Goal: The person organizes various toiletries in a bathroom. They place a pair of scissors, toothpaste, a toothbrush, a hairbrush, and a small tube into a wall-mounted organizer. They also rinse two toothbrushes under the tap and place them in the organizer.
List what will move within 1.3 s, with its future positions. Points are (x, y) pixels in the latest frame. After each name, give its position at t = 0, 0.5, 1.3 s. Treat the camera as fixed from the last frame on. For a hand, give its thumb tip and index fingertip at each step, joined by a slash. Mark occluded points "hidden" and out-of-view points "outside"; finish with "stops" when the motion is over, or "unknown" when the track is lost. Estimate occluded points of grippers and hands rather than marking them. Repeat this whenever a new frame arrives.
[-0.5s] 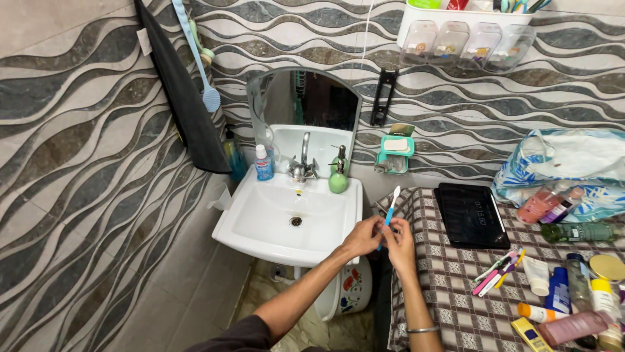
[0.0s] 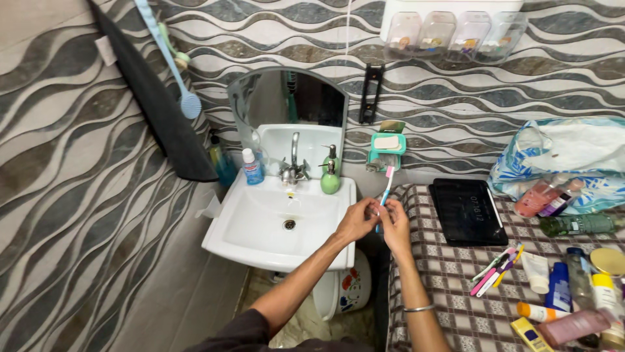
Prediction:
blue and white toothbrush with pink head: (384, 198) (409, 165) (423, 116)
left hand: (380, 217)/(378, 205) (403, 187)/(401, 176) (384, 159)/(384, 150)
right hand: (381, 208)/(383, 202) (405, 176)/(409, 171) (419, 126)/(416, 121)

